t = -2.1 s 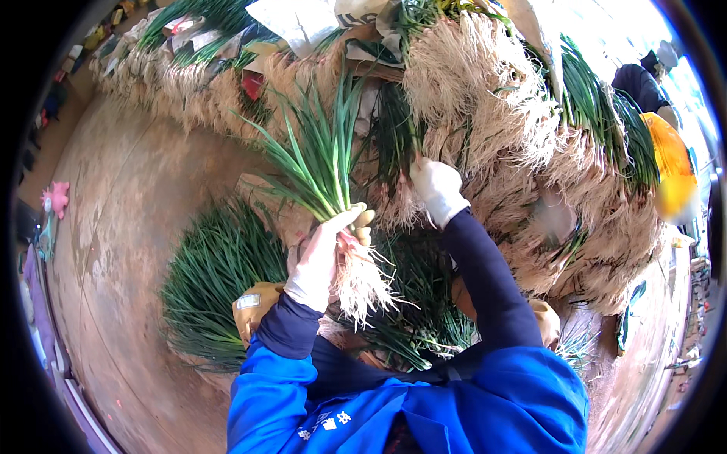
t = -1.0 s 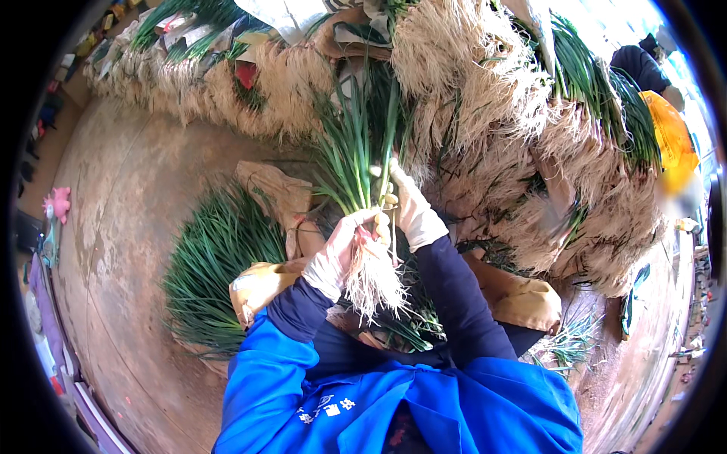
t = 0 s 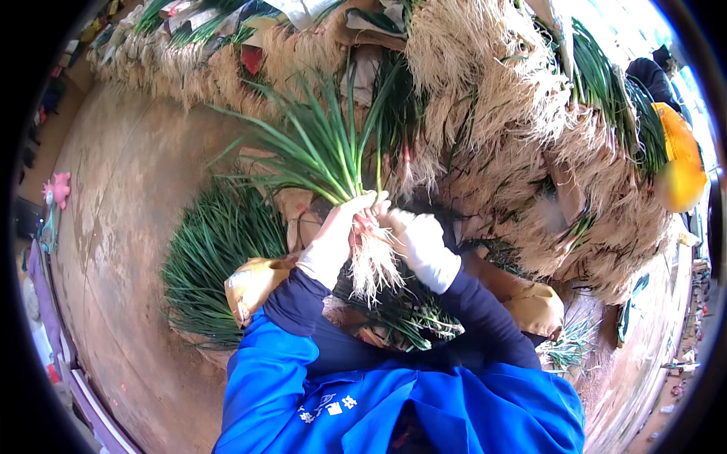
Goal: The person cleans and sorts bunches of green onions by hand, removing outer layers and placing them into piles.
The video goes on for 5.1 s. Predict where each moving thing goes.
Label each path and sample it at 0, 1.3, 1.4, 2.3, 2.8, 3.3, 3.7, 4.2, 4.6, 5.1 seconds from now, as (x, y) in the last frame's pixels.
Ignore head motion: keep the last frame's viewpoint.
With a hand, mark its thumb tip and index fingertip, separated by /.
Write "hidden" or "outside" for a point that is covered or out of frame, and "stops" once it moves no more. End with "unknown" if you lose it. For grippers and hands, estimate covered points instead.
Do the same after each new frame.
bunch of peeled green onions: (353, 193) (368, 195) (365, 195) (320, 189) (352, 179) (367, 198) (380, 207) (366, 198) (354, 197) (362, 189)
thin green onion: hidden hidden hidden hidden (426, 112) (399, 169) (407, 150) (430, 166) (392, 197) (422, 154)
left hand: (371, 196)/(377, 204) (379, 202)/(390, 204) (380, 203)/(392, 206) (334, 188)/(350, 188) (353, 187)/(369, 177) (377, 200)/(388, 199) (391, 216)/(401, 223) (373, 203)/(386, 209) (358, 200)/(377, 194) (371, 196)/(383, 191)
right hand: (387, 227)/(390, 223) (398, 241)/(393, 231) (402, 212)/(391, 210) (423, 249)/(423, 246) (415, 136)/(417, 137) (412, 201)/(402, 203) (395, 168)/(395, 171) (408, 186)/(400, 193) (382, 230)/(378, 230) (419, 175)/(424, 176)

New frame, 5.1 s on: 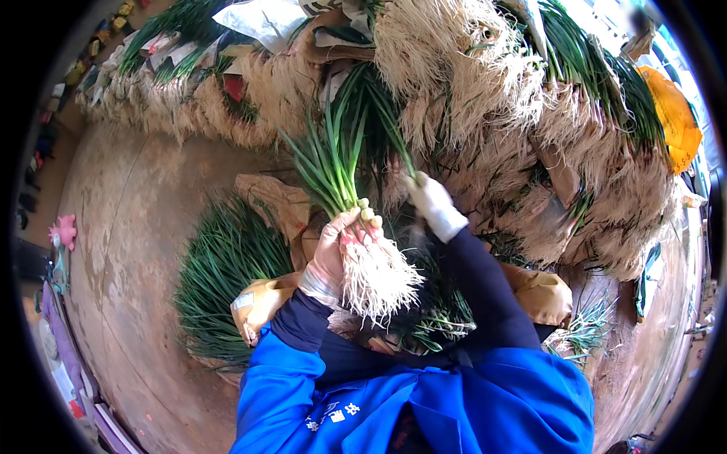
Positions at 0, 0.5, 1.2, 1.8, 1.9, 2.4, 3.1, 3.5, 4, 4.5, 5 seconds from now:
bunch of peeled green onions: (345, 204) (372, 212) (356, 209) (265, 198) (271, 197) (307, 201) (328, 215) (347, 216) (354, 219) (361, 227) (353, 224)
thin green onion: (406, 159) (659, 301) hidden hidden hidden hidden hidden hidden hidden hidden hidden
left hand: (354, 210)/(366, 203) (383, 234)/(400, 189) (374, 221)/(382, 200) (264, 211)/(273, 191) (277, 207)/(288, 191) (313, 198)/(324, 190) (345, 211)/(353, 208) (362, 216)/(372, 221) (363, 221)/(368, 230) (381, 235)/(385, 242) (365, 225)/(375, 220)
right hand: (404, 180)/(411, 180) (633, 311)/(641, 307) (490, 211)/(488, 212) (541, 234)/(532, 223) (464, 208)/(453, 206) (385, 184)/(389, 185) (382, 178)/(378, 184) (392, 239)/(385, 243) (397, 172)/(384, 176) (385, 186)/(393, 187) (391, 200)/(383, 208)

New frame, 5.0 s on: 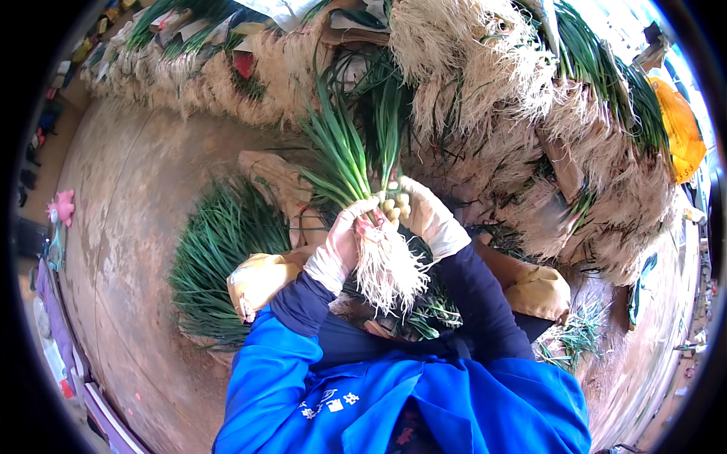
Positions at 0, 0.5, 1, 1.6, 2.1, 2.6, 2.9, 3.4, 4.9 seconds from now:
bunch of peeled green onions: (361, 200) (372, 211) (267, 193) (267, 178) (313, 195) (354, 190) (352, 185) (349, 195) (357, 195)
small green onion: (390, 153) (403, 176) (649, 235) hidden hidden hidden hidden hidden hidden
left hand: (374, 202)/(384, 198) (394, 218)/(399, 230) (275, 193)/(287, 174) (274, 180)/(286, 169) (330, 195)/(340, 193) (370, 198)/(374, 216) (368, 189)/(369, 200) (366, 195)/(370, 206) (368, 197)/(372, 201)
right hand: (401, 180)/(392, 187) (410, 194)/(394, 200) (624, 252)/(620, 242) (354, 219)/(358, 198) (407, 212)/(411, 216) (366, 183)/(373, 184) (401, 161)/(391, 168) (363, 196)/(363, 195) (372, 207)/(372, 209)

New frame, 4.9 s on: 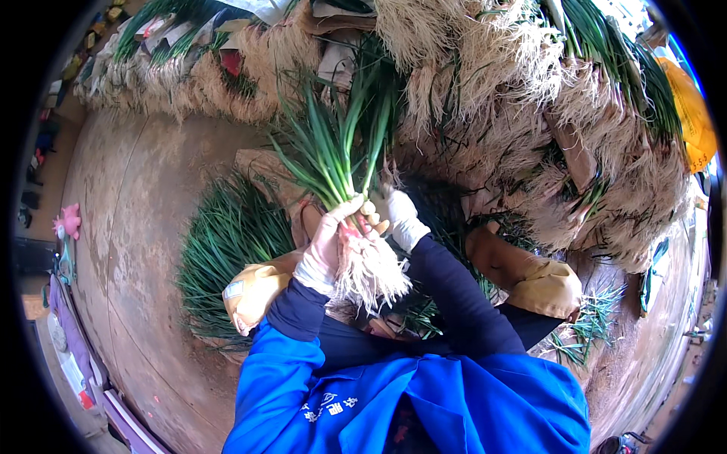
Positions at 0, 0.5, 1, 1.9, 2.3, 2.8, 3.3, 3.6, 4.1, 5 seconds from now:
bunch of peeled green onions: (344, 199) (327, 186) (341, 196) (340, 202) (319, 205) (320, 201) (343, 197) (345, 201) (349, 216) (354, 233)
bunch of unpeeled green onions: (381, 119) (381, 119) (381, 119) (381, 119) (387, 131) (391, 163) (409, 160) (393, 159) (450, 182) (394, 198)
left hand: (356, 200)/(361, 203) (326, 189)/(343, 177) (359, 200)/(366, 196) (359, 204)/(367, 208) (334, 206)/(340, 203) (336, 203)/(343, 203) (356, 195)/(365, 186) (361, 205)/(368, 200) (374, 225)/(371, 233) (366, 238)/(377, 243)
right hand: (367, 202)/(368, 205) (381, 154)/(391, 151) (383, 171)/(377, 177) (380, 165)/(363, 174) (388, 154)/(387, 156) (390, 167)/(384, 174) (414, 164)/(404, 170) (381, 178)/(382, 179) (458, 177)/(433, 179) (384, 215)/(393, 234)

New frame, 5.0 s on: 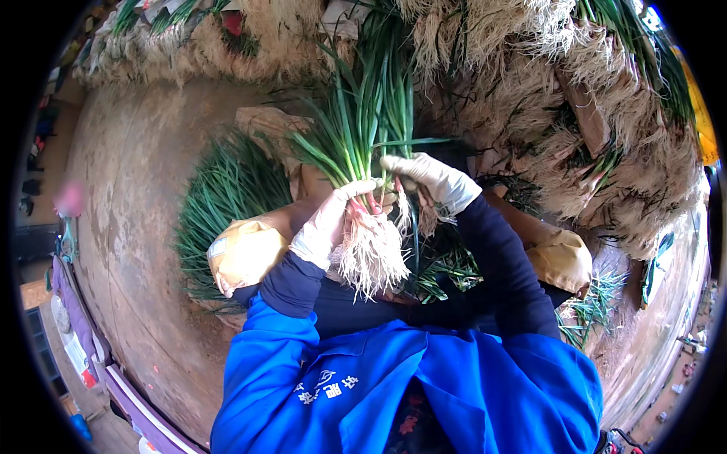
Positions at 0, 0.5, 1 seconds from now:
bunch of peeled green onions: (357, 179) (365, 178) (282, 158)
bunch of unpeeled green onions: (402, 142) (411, 141) (670, 275)
left hand: (370, 185)/(381, 192) (376, 184)/(380, 199) (289, 155)/(299, 144)
right hand: (390, 162)/(399, 184) (403, 160)/(396, 170) (633, 287)/(639, 280)

